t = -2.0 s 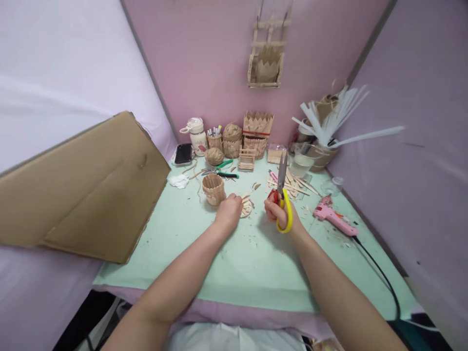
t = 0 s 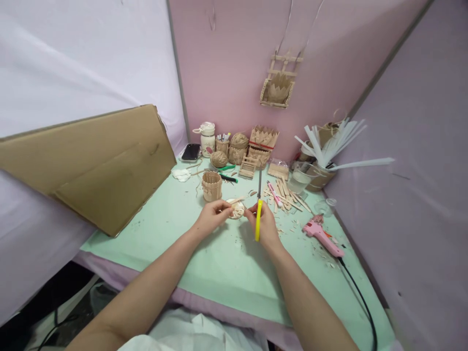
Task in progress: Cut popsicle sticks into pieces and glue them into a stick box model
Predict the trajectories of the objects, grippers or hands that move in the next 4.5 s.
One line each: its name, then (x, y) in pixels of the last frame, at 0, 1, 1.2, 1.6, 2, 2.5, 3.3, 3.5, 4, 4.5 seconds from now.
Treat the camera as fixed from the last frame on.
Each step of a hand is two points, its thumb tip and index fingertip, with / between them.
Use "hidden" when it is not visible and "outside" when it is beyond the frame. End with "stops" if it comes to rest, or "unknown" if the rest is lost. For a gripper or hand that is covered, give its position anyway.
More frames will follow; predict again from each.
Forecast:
red and yellow handled scissors: (260, 204) (242, 221) (240, 222) (236, 235) (234, 238) (232, 240) (232, 241) (233, 240) (234, 240) (233, 244)
popsicle stick: (231, 207) (222, 212) (222, 214) (220, 229) (218, 234) (217, 235) (213, 235) (213, 232) (212, 235) (204, 239)
left hand: (234, 209)/(233, 211) (226, 202)/(224, 203) (226, 204)/(224, 207) (224, 214)/(220, 218) (223, 218)/(221, 222) (221, 220)/(219, 224) (218, 220)/(215, 225) (219, 216)/(219, 224) (220, 220)/(221, 228) (216, 224)/(214, 233)
right hand: (244, 211)/(252, 213) (233, 228)/(242, 234) (230, 231)/(239, 238) (227, 242)/(234, 249) (223, 245)/(230, 253) (221, 247)/(231, 255) (222, 247)/(235, 256) (224, 243)/(233, 251) (225, 244)/(235, 255) (224, 252)/(235, 258)

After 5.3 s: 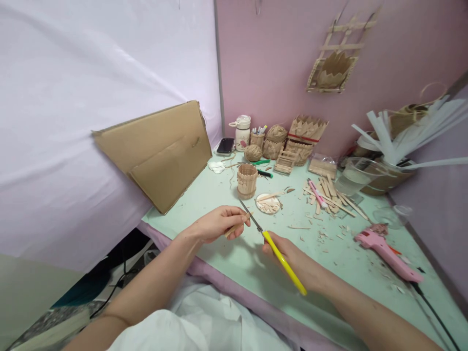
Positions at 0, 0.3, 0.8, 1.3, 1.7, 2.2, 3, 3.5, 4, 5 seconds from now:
popsicle stick: (237, 225) (238, 222) (241, 222) (240, 215) (239, 216) (247, 222) (250, 225) (250, 226) (241, 229) (234, 234)
left hand: (249, 218)/(250, 226) (246, 219)/(248, 227) (248, 218)/(250, 227) (245, 211)/(248, 219) (248, 210)/(249, 216) (252, 212)/(250, 212) (253, 214)/(251, 213) (252, 215)/(249, 214) (247, 219)/(248, 218) (245, 227)/(247, 226)
right hand: (259, 244)/(272, 252) (258, 246)/(270, 253) (260, 245)/(272, 252) (263, 239)/(272, 248) (262, 237)/(272, 244) (260, 240)/(271, 240) (259, 243)/(270, 242) (260, 242)/(270, 244) (265, 243)/(271, 246) (266, 247)/(272, 250)

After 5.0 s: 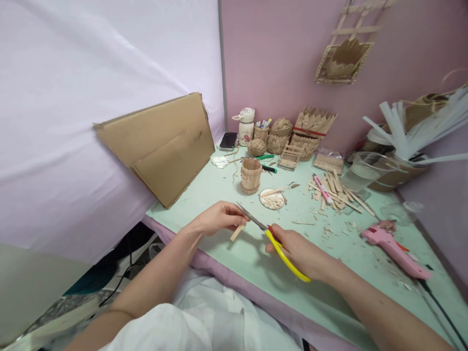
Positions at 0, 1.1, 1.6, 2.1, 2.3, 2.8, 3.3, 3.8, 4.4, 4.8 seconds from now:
red and yellow handled scissors: (270, 233) (269, 231) (269, 236) (276, 223) (275, 223) (296, 213) (300, 213) (277, 220) (273, 224) (273, 224)
popsicle stick: (238, 229) (240, 223) (240, 225) (240, 221) (239, 218) (258, 223) (267, 226) (250, 211) stops
left hand: (250, 222)/(251, 221) (250, 220)/(252, 224) (248, 224)/(253, 227) (245, 218)/(246, 224) (246, 212)/(249, 219) (263, 219)/(266, 220) (271, 223)/(271, 226) (254, 206)/(255, 209) stops
right hand: (270, 242)/(276, 245) (267, 243)/(276, 243) (269, 246)/(275, 247) (270, 233)/(281, 237) (270, 232)/(282, 237) (272, 219)/(281, 222) (274, 217)/(289, 220) (271, 226)/(280, 223) (268, 228)/(277, 225) (266, 229)/(276, 226)

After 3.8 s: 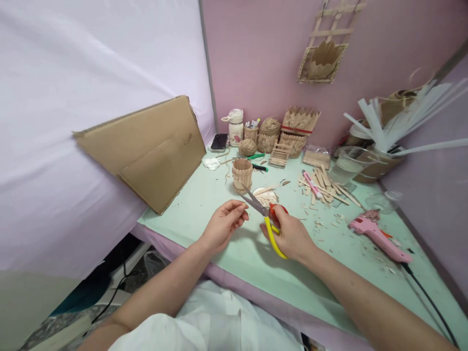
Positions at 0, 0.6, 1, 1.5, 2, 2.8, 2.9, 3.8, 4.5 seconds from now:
popsicle stick: (241, 212) (239, 210) (239, 210) (238, 211) (238, 215) (236, 214) (236, 214) (238, 215) (233, 220)
left hand: (245, 207)/(246, 209) (245, 207)/(246, 209) (244, 208)/(246, 208) (245, 209)/(247, 210) (244, 204)/(244, 206) (240, 205)/(237, 204) (239, 205)/(237, 204) (239, 206)/(239, 205) (237, 210)/(236, 213)
right hand: (263, 225)/(272, 221) (260, 227)/(269, 223) (259, 228)/(269, 224) (258, 228)/(269, 224) (265, 225)/(273, 225) (267, 225)/(267, 215) (268, 224)/(269, 212) (264, 231)/(266, 222) (261, 232)/(269, 232)

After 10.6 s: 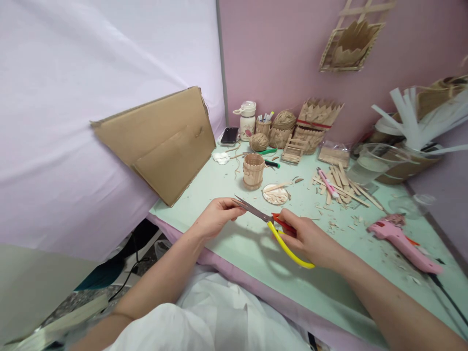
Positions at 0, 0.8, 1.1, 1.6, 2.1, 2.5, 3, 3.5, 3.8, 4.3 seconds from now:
red and yellow handled scissors: (274, 222) (276, 218) (275, 220) (279, 209) (274, 211) stops
popsicle stick: (242, 208) (244, 207) (241, 208) (248, 201) (244, 202) stops
crown-shaped popsicle stick cup: (352, 45) (352, 45) (352, 45) (352, 45) (352, 45) (352, 45) (352, 45) (336, 212) (345, 200) (352, 173)
left hand: (246, 212)/(250, 209) (247, 209)/(249, 207) (245, 210)/(248, 207) (250, 204)/(251, 203) (247, 200)/(246, 203) stops
right hand: (279, 233)/(288, 233) (277, 224)/(288, 227) (277, 229)/(287, 228) (277, 218)/(284, 216) (278, 219)/(283, 213) (279, 218)/(280, 207) (303, 204)/(295, 195) (339, 226)/(312, 197) (338, 209)/(327, 187) (342, 171)/(362, 156)

